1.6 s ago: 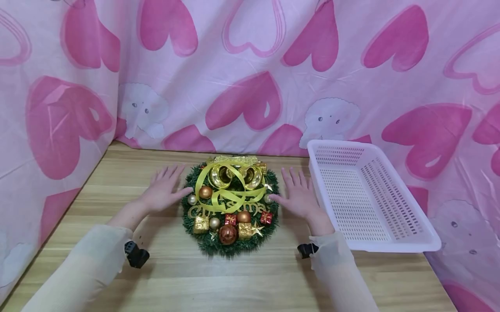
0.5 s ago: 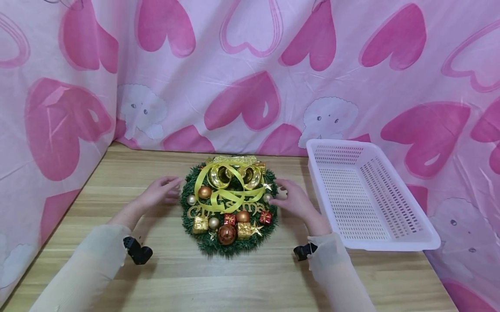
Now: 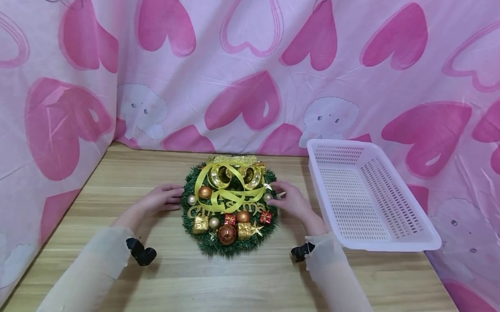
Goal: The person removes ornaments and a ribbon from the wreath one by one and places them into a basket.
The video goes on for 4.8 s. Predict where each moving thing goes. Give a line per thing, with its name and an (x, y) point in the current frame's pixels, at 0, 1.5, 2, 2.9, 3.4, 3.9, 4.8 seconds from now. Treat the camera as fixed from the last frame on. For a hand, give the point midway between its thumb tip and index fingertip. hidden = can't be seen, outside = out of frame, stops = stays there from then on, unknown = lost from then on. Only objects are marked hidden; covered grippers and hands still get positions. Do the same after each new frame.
small pale gold ball ornament: (267, 198) (268, 196) (270, 193) (276, 179) (285, 168) (305, 158) (345, 161)
right hand: (269, 194) (268, 197) (271, 195) (275, 180) (285, 170) (307, 157) (345, 157)

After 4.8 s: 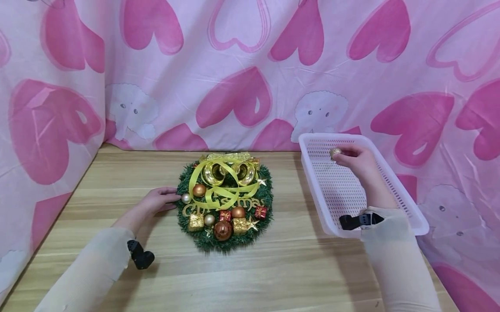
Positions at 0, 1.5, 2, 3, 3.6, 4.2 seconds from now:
small pale gold ball ornament: (335, 153) (319, 177) stops
right hand: (337, 150) (331, 161) (293, 168) (241, 208) (236, 213) (234, 216)

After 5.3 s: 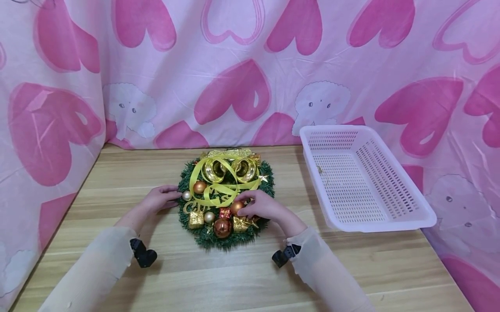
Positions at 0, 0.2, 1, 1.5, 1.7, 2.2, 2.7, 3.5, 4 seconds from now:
matte orange ball ornament: (237, 208) (238, 207) (240, 203) (245, 199) (248, 196) (263, 185) (281, 175) (311, 159) (328, 156)
right hand: (235, 210) (236, 210) (237, 206) (242, 200) (246, 197) (261, 185) (280, 175) (310, 159) (328, 152)

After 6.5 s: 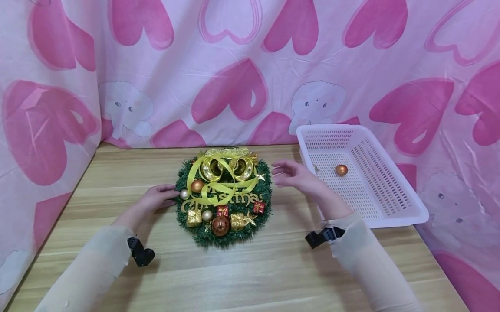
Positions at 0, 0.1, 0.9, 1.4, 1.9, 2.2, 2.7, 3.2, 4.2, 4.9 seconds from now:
large shiny copper ball ornament: (220, 225) (220, 225) (220, 225) (220, 225) (219, 226) (219, 225) (220, 222) (222, 215) (244, 182) (278, 162)
right hand: (273, 174) (266, 179) (227, 211) (221, 223) (219, 227) (218, 226) (219, 224) (221, 218) (244, 182) (279, 162)

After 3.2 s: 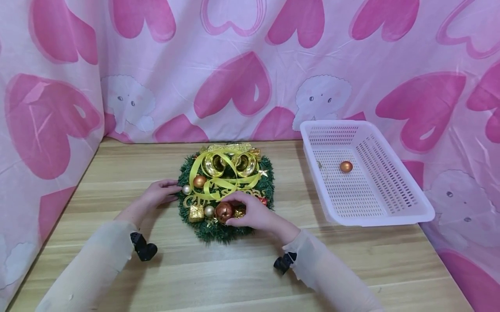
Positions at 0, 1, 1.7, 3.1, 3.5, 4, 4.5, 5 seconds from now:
large shiny copper ball ornament: (224, 211) (246, 178) (281, 159) (334, 147) (341, 149) (339, 156) (336, 159) (328, 161)
right hand: (223, 214) (246, 179) (282, 159) (336, 143) (343, 147) (341, 154) (337, 156) (330, 154)

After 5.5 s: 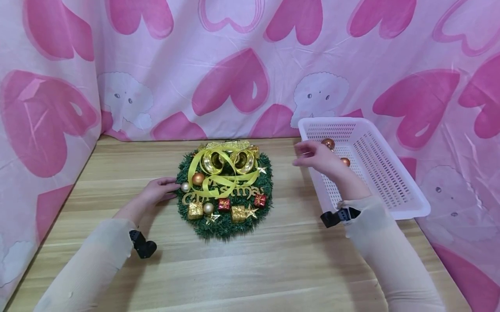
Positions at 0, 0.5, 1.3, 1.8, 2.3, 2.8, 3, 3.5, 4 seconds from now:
small pale gold ball ornament: (208, 208) (208, 208) (208, 208) (208, 208) (208, 208) (208, 207) (208, 204) (211, 199) (217, 190)
right hand: (295, 154) (256, 170) (212, 199) (207, 206) (206, 210) (205, 208) (205, 206) (208, 200) (215, 193)

